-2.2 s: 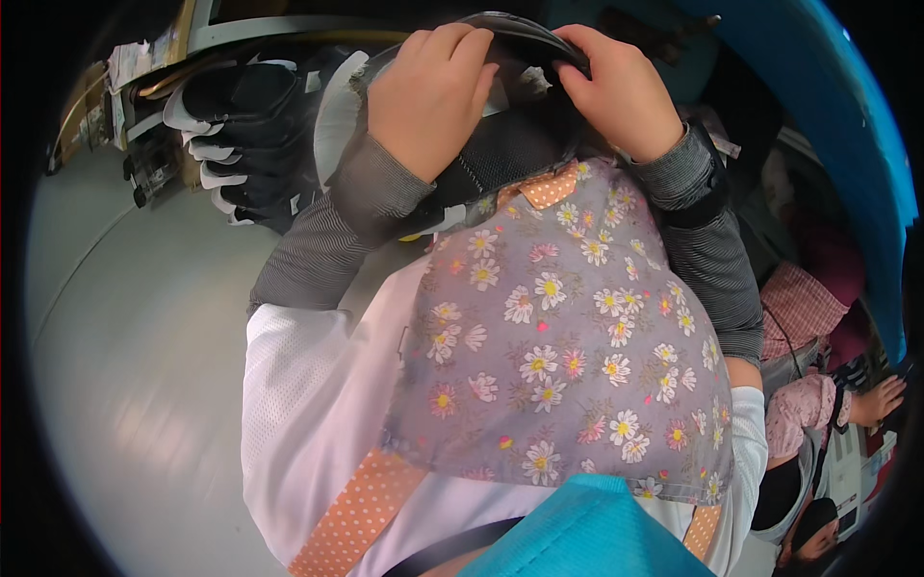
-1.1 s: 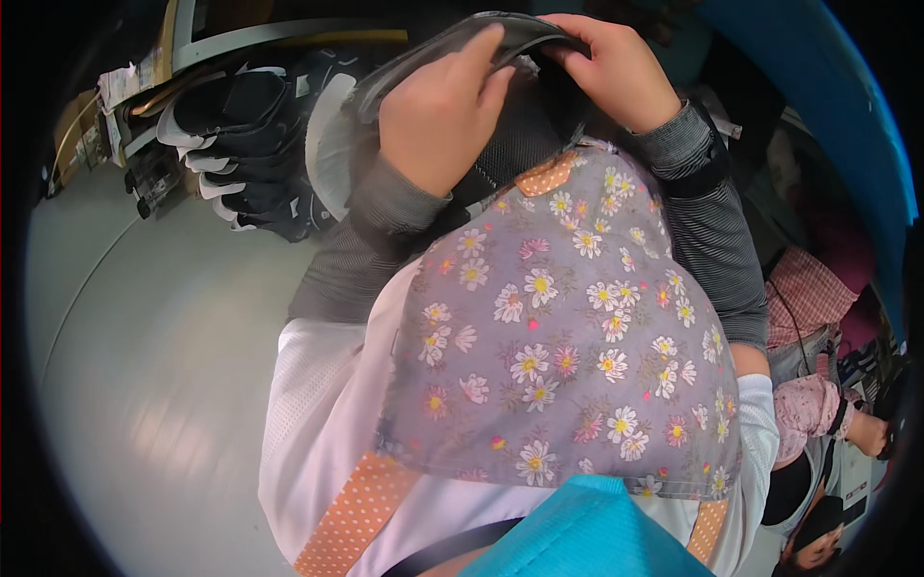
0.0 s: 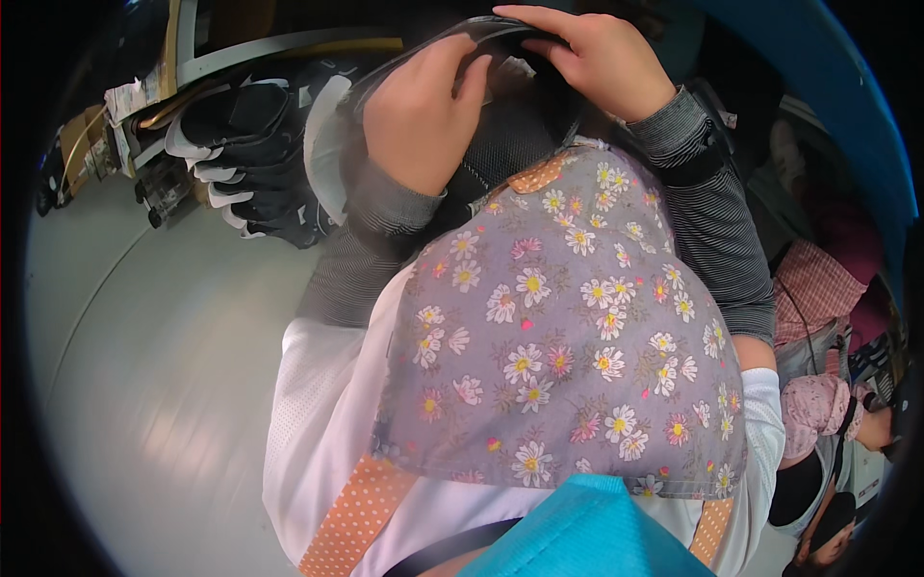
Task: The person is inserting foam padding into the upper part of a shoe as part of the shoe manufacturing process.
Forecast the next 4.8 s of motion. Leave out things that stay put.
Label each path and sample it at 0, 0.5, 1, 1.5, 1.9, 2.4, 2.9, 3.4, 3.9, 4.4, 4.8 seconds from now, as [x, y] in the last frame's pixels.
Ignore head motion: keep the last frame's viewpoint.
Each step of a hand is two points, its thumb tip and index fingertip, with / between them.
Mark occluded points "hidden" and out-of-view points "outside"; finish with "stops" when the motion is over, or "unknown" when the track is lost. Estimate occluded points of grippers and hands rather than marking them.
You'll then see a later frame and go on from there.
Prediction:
black shoe upper with white edge: [484, 115] [480, 119] [481, 119] [472, 119] [473, 118] [465, 114] [464, 111] [472, 114] [472, 124] [468, 125] [443, 137]
left hand: [485, 57]/[468, 38] [483, 59]/[475, 57] [467, 47]/[459, 43] [471, 65]/[451, 56] [457, 50]/[442, 47] [454, 70]/[421, 68] [457, 65]/[437, 68] [441, 49]/[431, 48] [461, 71]/[439, 72] [449, 67]/[429, 74] [422, 27]/[399, 56]
right hand: [539, 42]/[518, 18] [542, 38]/[507, 22] [499, 51]/[486, 31] [504, 40]/[473, 16] [500, 41]/[470, 23] [503, 26]/[494, 14] [507, 24]/[488, 6] [531, 49]/[496, 15] [501, 61]/[504, 45] [514, 68]/[491, 51] [462, 80]/[469, 73]

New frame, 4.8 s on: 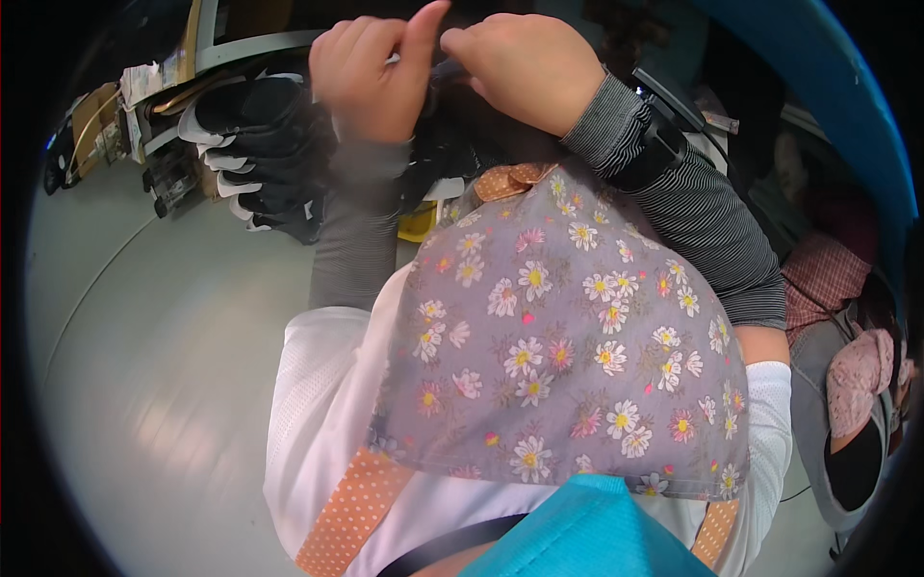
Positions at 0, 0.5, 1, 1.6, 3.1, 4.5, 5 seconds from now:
black shoe upper with white edge: [455, 113] [471, 73] [474, 68] [468, 72] outside [171, 26] [220, 72]
left hand: [438, 9]/[416, 34] [438, 33]/[429, 13] outside [425, 14]/[392, 23] outside outside outside
right hand: [474, 62]/[481, 56] [517, 10]/[517, 1] [539, 20]/[532, 5] outside/[518, 7] unknown

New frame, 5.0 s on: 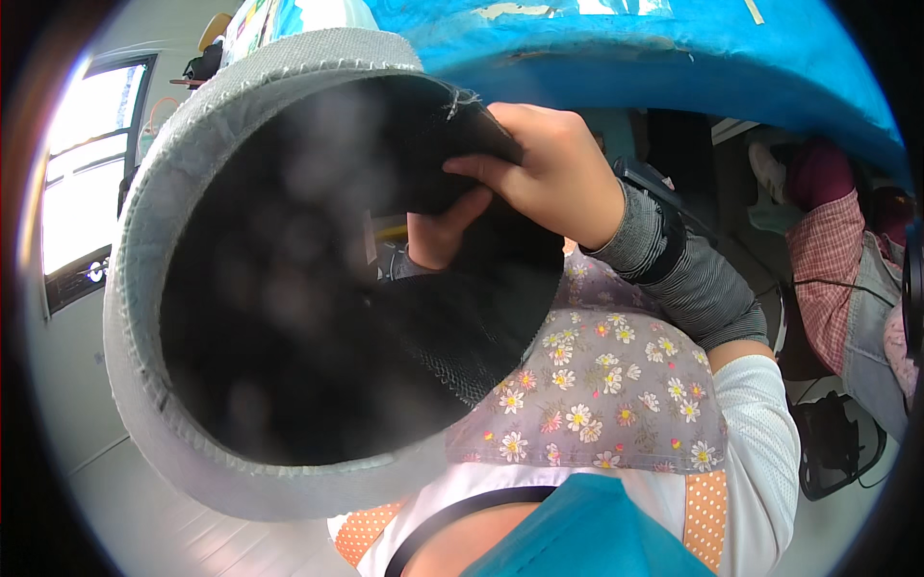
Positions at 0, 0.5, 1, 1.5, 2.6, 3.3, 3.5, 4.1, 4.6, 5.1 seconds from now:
black shoe upper with white edge: [339, 274] [355, 269] [403, 220] [502, 205] [651, 209] [698, 240] [688, 256] [691, 219] [688, 222] [673, 216]
left hand: [487, 194]/[460, 142] [473, 189]/[454, 149] [403, 160]/[416, 144] [491, 155]/[514, 137] [592, 236]/[551, 232] [603, 234]/[571, 214] [562, 190]/[558, 174] [565, 246]/[566, 237] [546, 211]/[561, 211] [531, 197]/[535, 199]
right hand: [455, 162]/[475, 138] [463, 168]/[479, 147] [471, 185]/[472, 161] [485, 81]/[475, 64] [598, 106]/[573, 107] [642, 143]/[632, 137] [642, 150]/[628, 140] [605, 170]/[593, 154] [631, 170]/[613, 145] [636, 164]/[617, 135]

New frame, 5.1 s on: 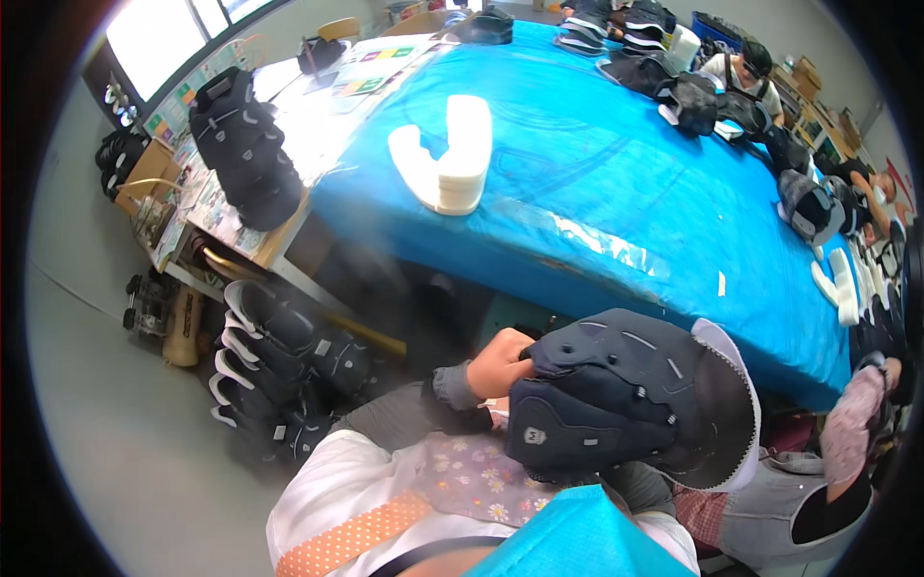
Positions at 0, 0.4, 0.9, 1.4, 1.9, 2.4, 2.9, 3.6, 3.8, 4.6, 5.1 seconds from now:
black shoe upper with white edge: [628, 404] [629, 421] [650, 394] [633, 412] [627, 419] [617, 416] [642, 424] [621, 426] [619, 433] stops
left hand: [545, 361]/[540, 364] [559, 370]/[557, 364] [583, 362]/[563, 359] [578, 394]/[579, 379] [593, 389]/[578, 376] [584, 371]/[571, 362] [584, 407]/[574, 397] [585, 404]/[574, 380] [572, 390]/[568, 383] [580, 416]/[554, 414] [566, 442]/[560, 427]
right hand: [620, 367]/[612, 347] [642, 379]/[636, 353] [616, 303]/[620, 276] [632, 328]/[632, 329] [623, 338]/[621, 342] [610, 348]/[612, 346] [662, 322]/[654, 322] [631, 348]/[618, 353] [625, 360]/[613, 353] [615, 376]/[598, 375] [593, 404]/[577, 387]

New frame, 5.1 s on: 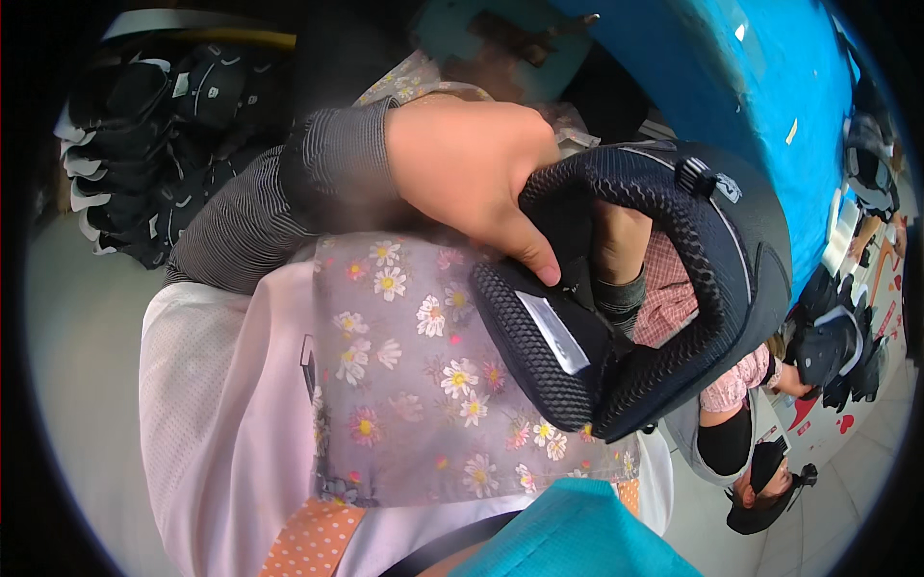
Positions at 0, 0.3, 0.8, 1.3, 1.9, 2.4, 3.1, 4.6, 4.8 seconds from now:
black shoe upper with white edge: [635, 286] [640, 279] [669, 250] [709, 248] [691, 249] [651, 241] [602, 220] [608, 155] [606, 155]
left hand: [540, 259]/[528, 213] [578, 267]/[533, 235] [567, 202]/[530, 162] [636, 225]/[578, 165] [579, 186]/[589, 164] [551, 138]/[567, 131] [533, 108]/[558, 82] [604, 98]/[629, 24] [613, 134]/[667, 45]
right hand: [604, 205]/[576, 152] [626, 165]/[599, 130] [701, 89]/[682, 75] [712, 143]/[690, 96] [646, 154]/[636, 115] [646, 175]/[644, 136] [688, 148]/[682, 110] [691, 99]/[683, 55] [667, 76]/[664, 35]

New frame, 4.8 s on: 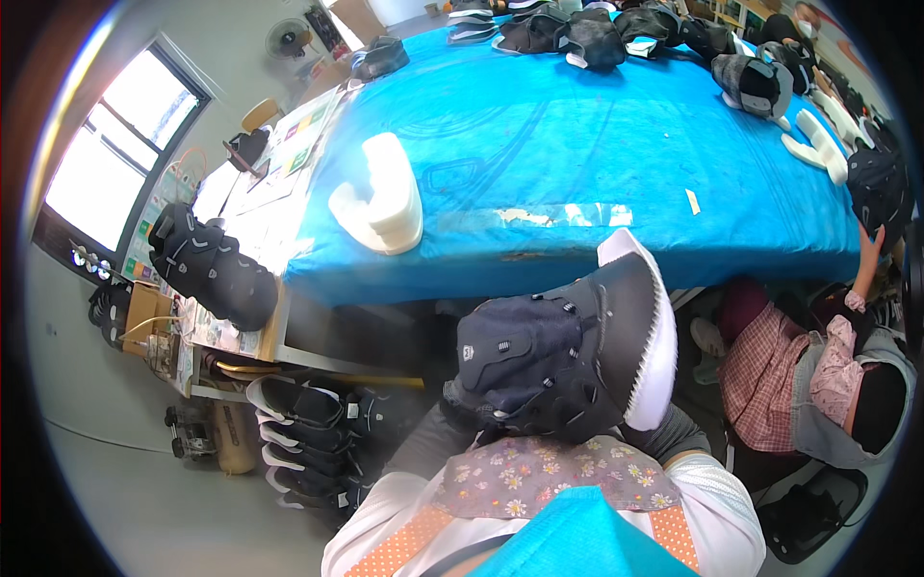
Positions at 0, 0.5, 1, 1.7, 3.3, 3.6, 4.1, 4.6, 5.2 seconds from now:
black shoe upper with white edge: [560, 358] [538, 339] [543, 336] [508, 347] [536, 328] [545, 345] [549, 389] stops
left hand: [540, 350]/[531, 300] [530, 349]/[526, 303] [502, 315]/[503, 283] [516, 341]/[518, 312] [530, 347]/[539, 323] [521, 352]/[530, 329] [515, 362]/[526, 340] [502, 355]/[518, 332] [507, 364]/[523, 336]
right hand: [558, 302]/[548, 284] [555, 294]/[553, 272] [558, 311]/[556, 283] [541, 308]/[553, 284] [533, 334]/[517, 322] [544, 334]/[534, 324] [587, 319]/[566, 305] [618, 334]/[601, 313] [591, 315]/[571, 308]

